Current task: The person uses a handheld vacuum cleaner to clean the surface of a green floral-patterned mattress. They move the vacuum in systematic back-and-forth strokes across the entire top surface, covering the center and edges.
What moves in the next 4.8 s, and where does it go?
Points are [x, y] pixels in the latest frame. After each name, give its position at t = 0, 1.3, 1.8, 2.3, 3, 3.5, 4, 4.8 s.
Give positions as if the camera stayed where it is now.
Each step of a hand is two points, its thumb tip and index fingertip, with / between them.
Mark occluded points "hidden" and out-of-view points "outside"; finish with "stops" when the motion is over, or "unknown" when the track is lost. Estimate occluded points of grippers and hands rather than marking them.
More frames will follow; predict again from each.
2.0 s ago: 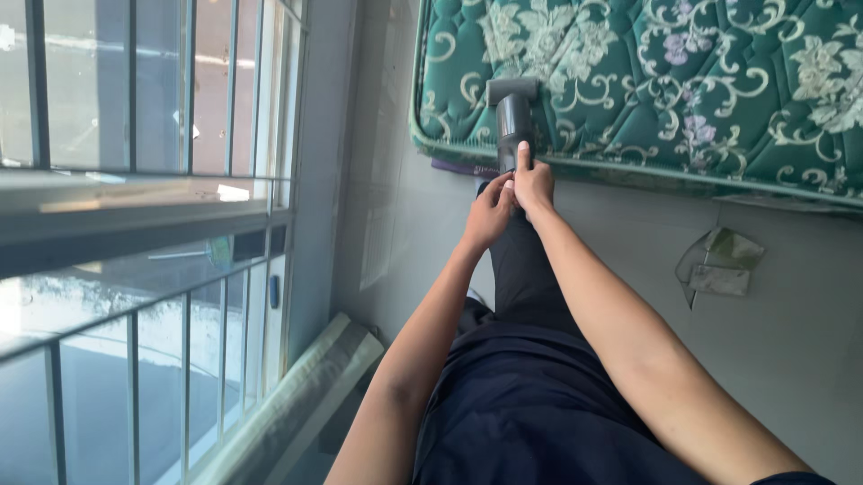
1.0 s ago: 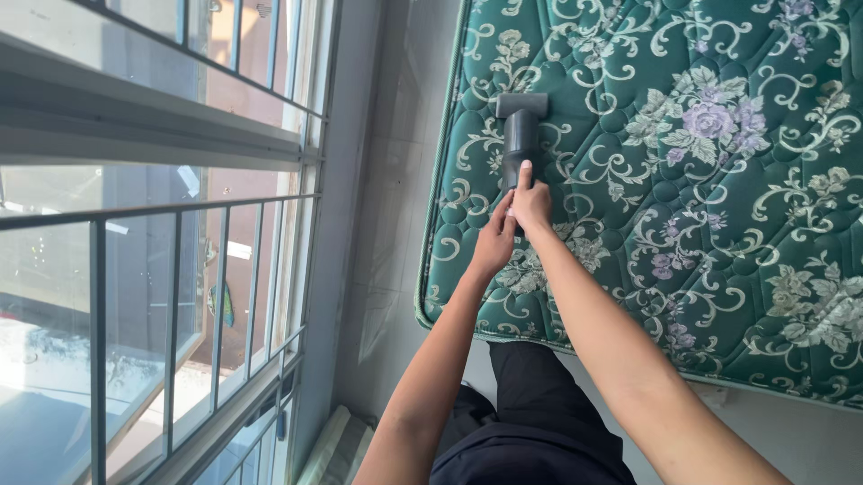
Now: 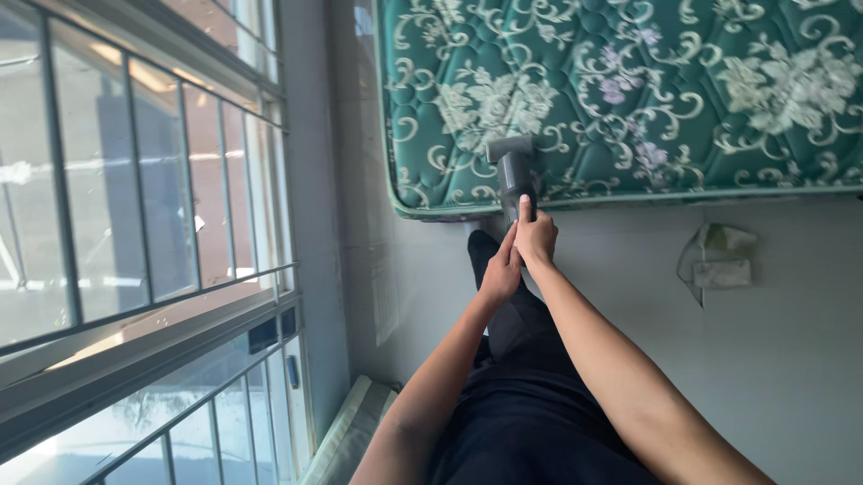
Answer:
dark gray handheld vacuum cleaner: [518, 186] [504, 109] [507, 106] [510, 106] [534, 173] [544, 117] [582, 112] [518, 19]
left hand: [516, 244]/[515, 223] [296, 317]/[255, 355] [304, 323]/[273, 348] [351, 293]/[341, 292] [558, 237]/[546, 217] [608, 147]/[569, 135] [638, 146]/[600, 133] [532, 56]/[520, 50]
right hand: [525, 198]/[522, 221] [505, 125]/[503, 151] [511, 121]/[510, 150] [520, 115]/[521, 151] [547, 182]/[546, 212] [560, 109]/[572, 136] [604, 108]/[600, 137] [529, 38]/[525, 56]

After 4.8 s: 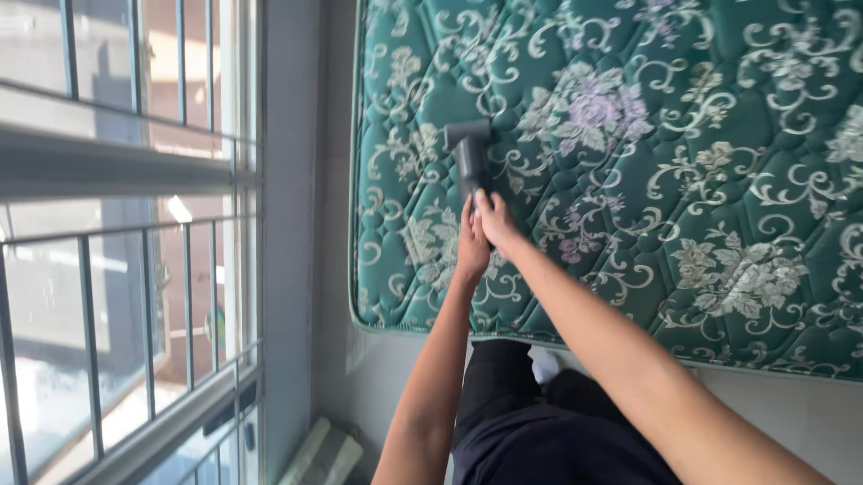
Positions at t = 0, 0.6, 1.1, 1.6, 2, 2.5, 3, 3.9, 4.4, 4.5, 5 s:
dark gray handheld vacuum cleaner: [473, 172] [594, 291] [623, 334] [666, 238] [675, 216] [667, 309] [686, 321] [701, 234] [665, 328] [664, 341] [677, 355]
left hand: [479, 216]/[474, 199] [582, 319]/[581, 303] [619, 360]/[613, 341] [658, 258]/[657, 249] [665, 243]/[659, 233] [656, 332]/[648, 317] [667, 347]/[659, 326] [691, 263]/[685, 264] [658, 353]/[653, 343] [657, 365]/[655, 360] [677, 372]/[673, 362]
right hand: [481, 195]/[478, 203] [592, 304]/[580, 309] [628, 350]/[612, 345] [658, 250]/[644, 256] [669, 237]/[654, 241] [658, 323]/[638, 319] [683, 344]/[667, 331] [718, 256]/[690, 259] [674, 350]/[649, 345] [671, 367]/[644, 364] [694, 379]/[667, 376]

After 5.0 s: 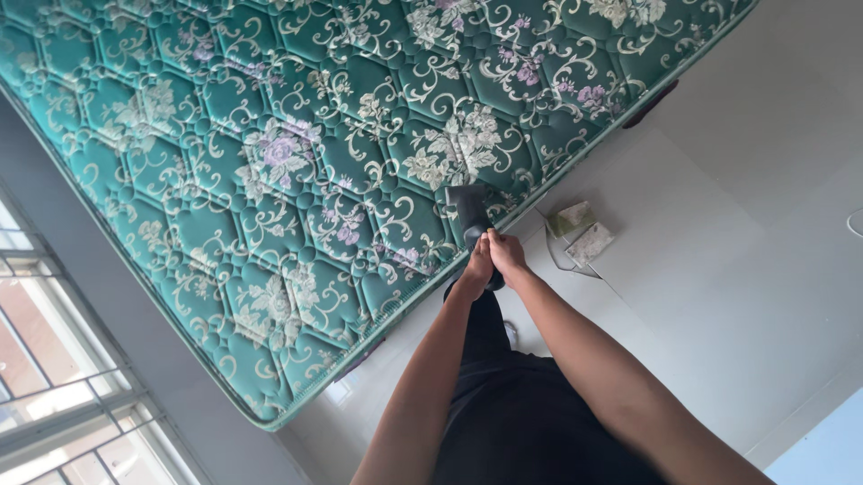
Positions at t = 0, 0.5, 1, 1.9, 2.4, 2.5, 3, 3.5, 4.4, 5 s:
dark gray handheld vacuum cleaner: [475, 225] [476, 178] [527, 164] [589, 146] [642, 100] [647, 92] [749, 43] [751, 4] outside outside
left hand: [484, 235]/[492, 232] [481, 191]/[498, 207] [524, 180]/[534, 201] [592, 159]/[601, 178] [659, 109]/[645, 125] [653, 105]/[654, 133] [750, 62]/[744, 73] [764, 12]/[755, 27] outside outside
right hand: [490, 228]/[487, 244] [492, 180]/[485, 200] [536, 180]/[530, 193] [600, 159]/[595, 178] [665, 105]/[656, 128] [681, 92]/[670, 116] [765, 43]/[757, 63] [765, 3]/[762, 23] outside outside

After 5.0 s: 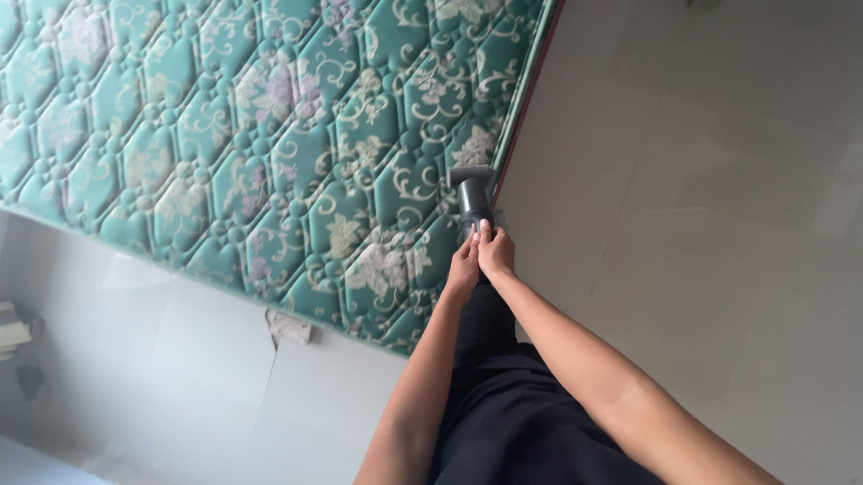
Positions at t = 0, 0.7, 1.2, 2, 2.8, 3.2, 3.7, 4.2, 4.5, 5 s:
dark gray handheld vacuum cleaner: [473, 210] [516, 53] outside outside outside outside outside outside outside outside
left hand: [476, 237]/[476, 228] [517, 69]/[521, 77] outside outside outside outside outside outside outside outside
right hand: [484, 222]/[487, 236] [525, 53]/[525, 79] outside outside outside outside outside outside outside outside

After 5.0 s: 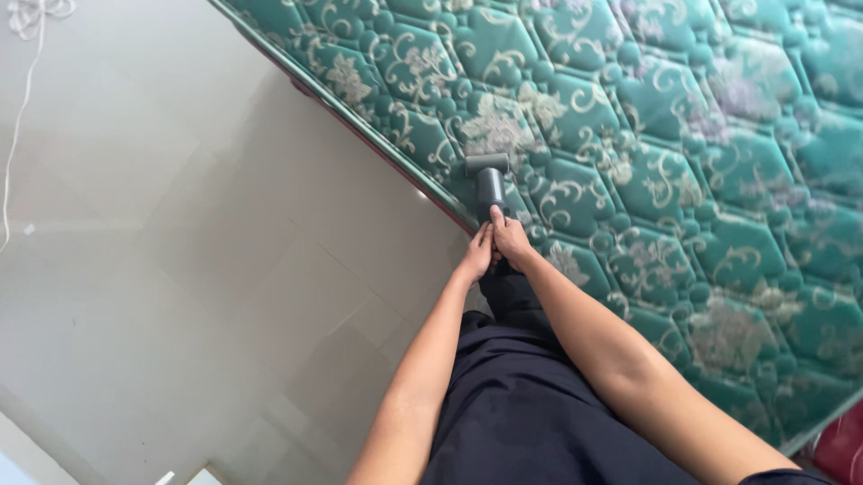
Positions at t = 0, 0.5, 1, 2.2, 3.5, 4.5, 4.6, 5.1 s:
dark gray handheld vacuum cleaner: [491, 198] [454, 147] [409, 128] [264, 25] outside outside outside outside
left hand: [491, 225]/[494, 220] [462, 171]/[475, 171] [417, 151]/[432, 151] [264, 50]/[286, 52] outside outside outside outside
right hand: [494, 207]/[490, 231] [460, 154]/[465, 180] [411, 131]/[423, 157] [264, 36]/[295, 63] outside outside outside outside

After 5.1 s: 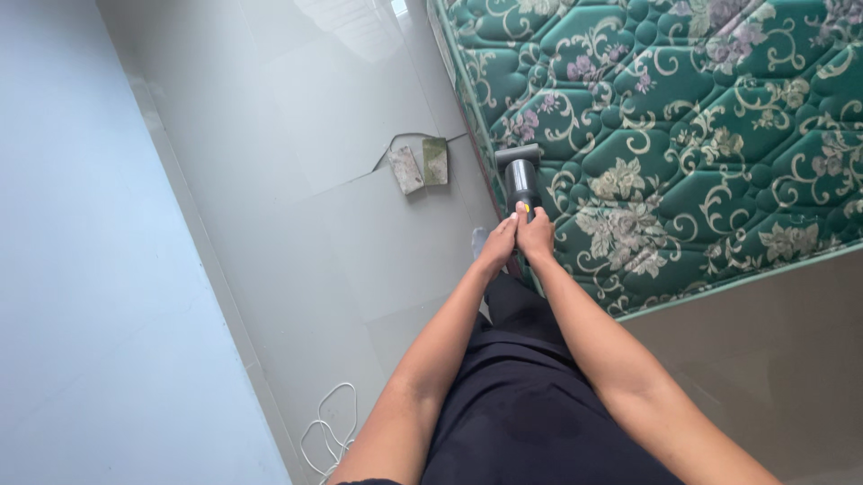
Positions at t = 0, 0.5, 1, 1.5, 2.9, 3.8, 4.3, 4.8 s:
dark gray handheld vacuum cleaner: [522, 190] [503, 127] [478, 61] outside outside outside outside outside
left hand: [514, 217]/[522, 219] [514, 150]/[504, 146] [479, 78]/[475, 80] [453, 15]/[452, 22] outside outside outside outside
right hand: [519, 205]/[532, 214] [502, 145]/[513, 159] [476, 82]/[488, 104] [446, 0]/[465, 25] outside outside outside outside

